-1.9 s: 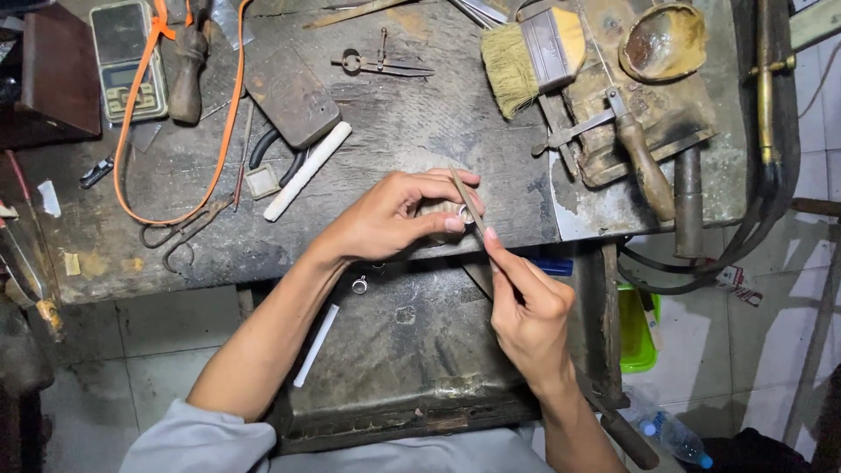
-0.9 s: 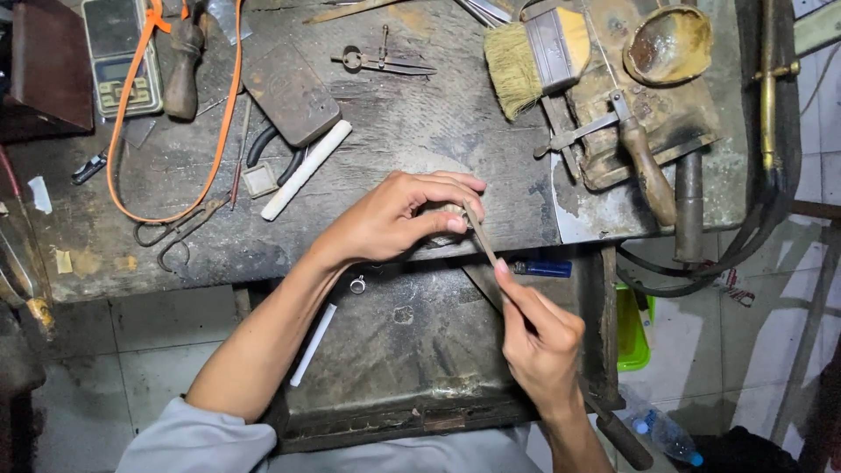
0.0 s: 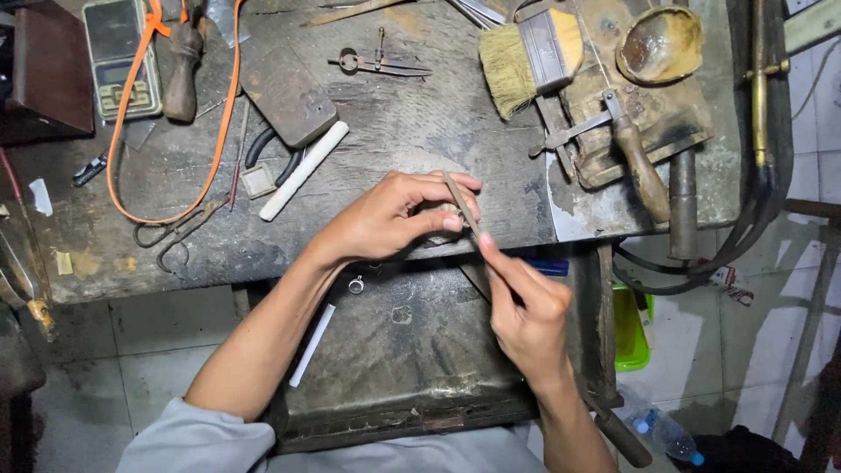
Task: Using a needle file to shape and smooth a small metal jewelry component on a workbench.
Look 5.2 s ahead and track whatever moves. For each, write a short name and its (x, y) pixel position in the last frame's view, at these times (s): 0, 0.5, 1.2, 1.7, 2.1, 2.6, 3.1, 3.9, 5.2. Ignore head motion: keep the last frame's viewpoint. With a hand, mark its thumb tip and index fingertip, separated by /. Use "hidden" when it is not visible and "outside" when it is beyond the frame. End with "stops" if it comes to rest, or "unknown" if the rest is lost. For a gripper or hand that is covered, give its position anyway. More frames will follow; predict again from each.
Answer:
needle file: (464, 206) (463, 207) (477, 232) (479, 233) (471, 223) (471, 221) (460, 199) (489, 224) (469, 214)
right hand: (493, 267)/(477, 250) (491, 267)/(474, 248) (501, 289)/(497, 262) (505, 290)/(500, 262) (501, 282)/(483, 263) (500, 282)/(482, 261) (490, 259)/(475, 242) (515, 281)/(511, 257) (500, 268)/(482, 252)

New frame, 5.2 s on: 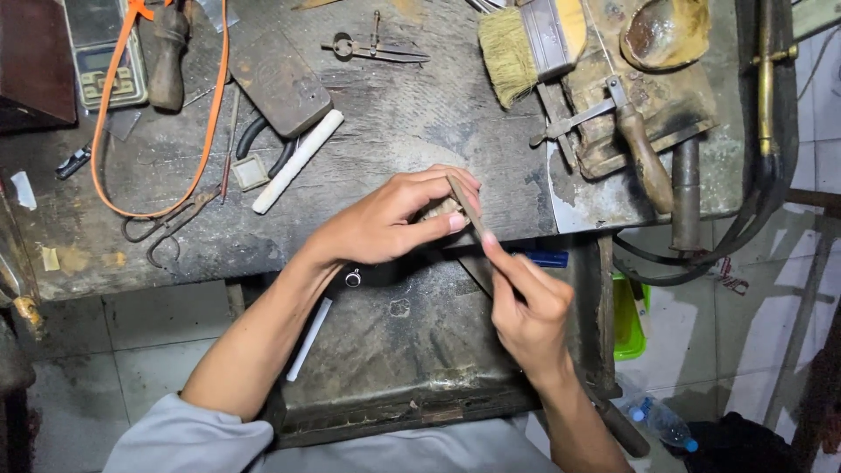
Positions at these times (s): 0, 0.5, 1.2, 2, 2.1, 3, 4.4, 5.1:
needle file: (467, 206) (468, 203) (462, 197) (468, 205) (459, 185) (504, 204) (492, 212) (466, 202)
left hand: (462, 221)/(475, 215) (463, 217)/(476, 219) (465, 218)/(475, 221) (465, 223)/(471, 222) (466, 225)/(473, 222) (467, 238)/(469, 210) (471, 227)/(465, 199) (467, 235)/(474, 178)
right hand: (498, 262)/(480, 245) (496, 263)/(489, 239) (487, 259)/(483, 231) (499, 263)/(481, 247) (492, 244)/(472, 227) (521, 244)/(530, 221) (515, 247)/(526, 227) (496, 251)/(484, 233)

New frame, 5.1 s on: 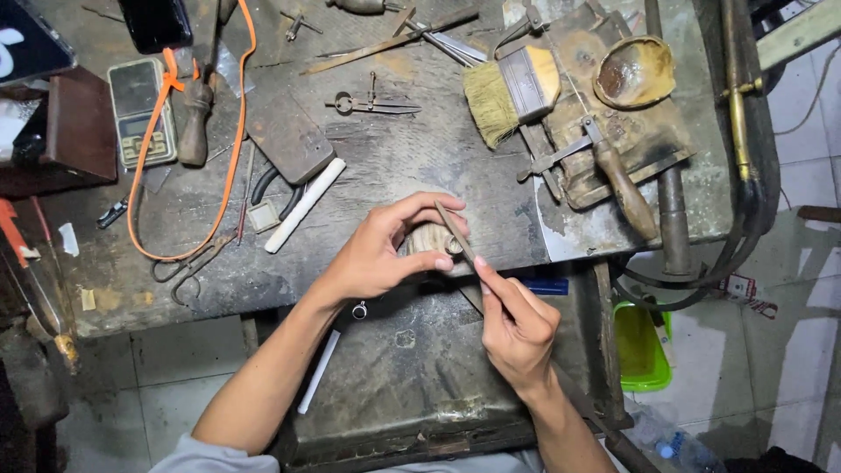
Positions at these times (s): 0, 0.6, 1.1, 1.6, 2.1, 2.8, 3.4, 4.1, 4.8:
needle file: (457, 234) (466, 235) (492, 237) (482, 259) (456, 246) (456, 255) (447, 229) (459, 264) (442, 224)
left hand: (457, 264)/(461, 212) (452, 244)/(457, 206) (452, 254)/(454, 216) (457, 252)/(448, 236) (454, 253)/(440, 239) (445, 254)/(433, 249) stops
right hand: (488, 279)/(474, 262) (491, 294)/(480, 268) (511, 296)/(513, 271) (496, 308)/(512, 275) (476, 305)/(472, 282) (481, 318)/(468, 291) (473, 292)/(462, 265) (484, 324)/(472, 298) (468, 289)/(458, 259)

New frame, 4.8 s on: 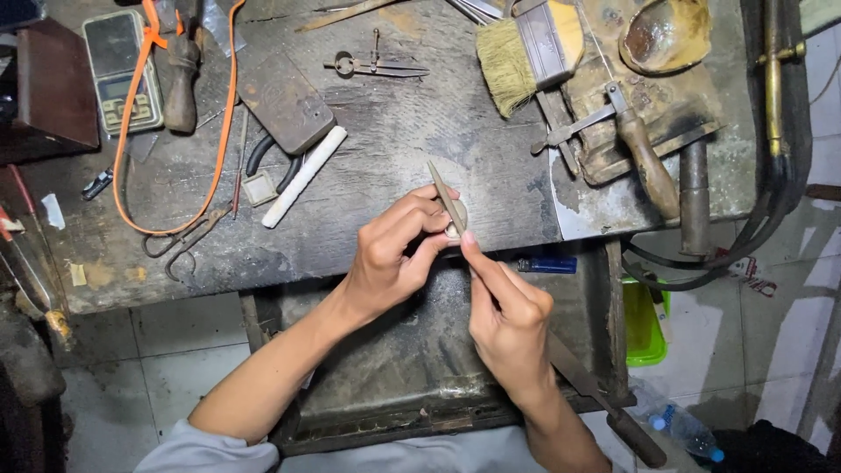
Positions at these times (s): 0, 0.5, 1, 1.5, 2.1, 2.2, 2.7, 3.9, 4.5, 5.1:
needle file: (449, 201) (455, 206) (455, 220) (455, 222) (463, 241) (460, 226) (457, 215) (459, 230) (461, 234) (453, 212)
right hand: (476, 270)/(467, 239) (483, 272)/(475, 244) (485, 287)/(474, 257) (480, 285)/(474, 258) (490, 303)/(482, 278) (482, 284)/(477, 258) (480, 274)/(475, 249) (487, 294)/(477, 268) (488, 296)/(480, 270) (485, 272)/(469, 250)

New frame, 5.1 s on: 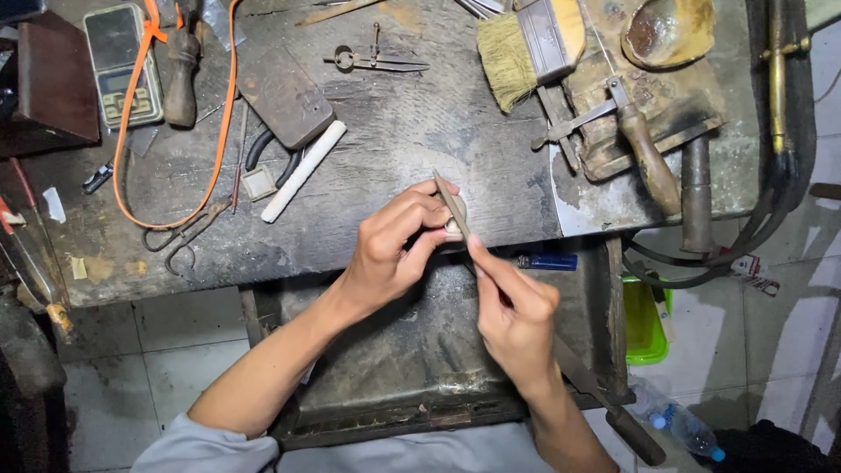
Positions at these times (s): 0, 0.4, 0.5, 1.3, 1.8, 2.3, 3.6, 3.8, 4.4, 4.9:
needle file: (452, 206) (460, 225) (451, 201) (474, 240) (464, 242) (488, 243) (465, 238) (457, 208) (457, 214) (462, 225)
right hand: (484, 267)/(467, 245) (489, 283)/(473, 259) (482, 262)/(466, 239) (496, 294)/(493, 269) (484, 290)/(481, 270) (499, 291)/(504, 264) (489, 294)/(472, 270) (485, 268)/(469, 245) (480, 270)/(472, 243) (483, 282)/(477, 258)

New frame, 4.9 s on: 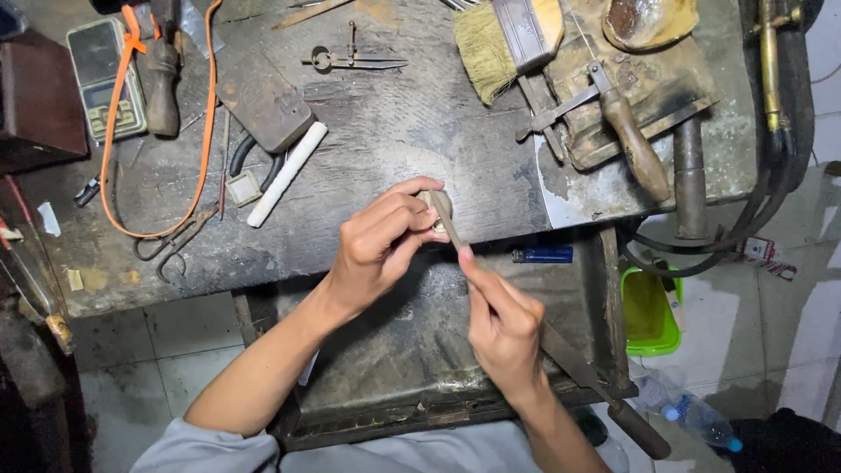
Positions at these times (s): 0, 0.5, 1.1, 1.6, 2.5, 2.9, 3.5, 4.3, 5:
needle file: (447, 222) (451, 236) (448, 224) (443, 207) (451, 217) (468, 231) (448, 218) (455, 232) (447, 218)
right hand: (471, 279)/(462, 255) (482, 295)/(462, 270) (477, 276)/(455, 255) (473, 264)/(456, 242) (472, 267)/(462, 246) (482, 292)/(486, 265) (472, 275)/(462, 249) (474, 290)/(465, 270) (470, 276)/(461, 247)

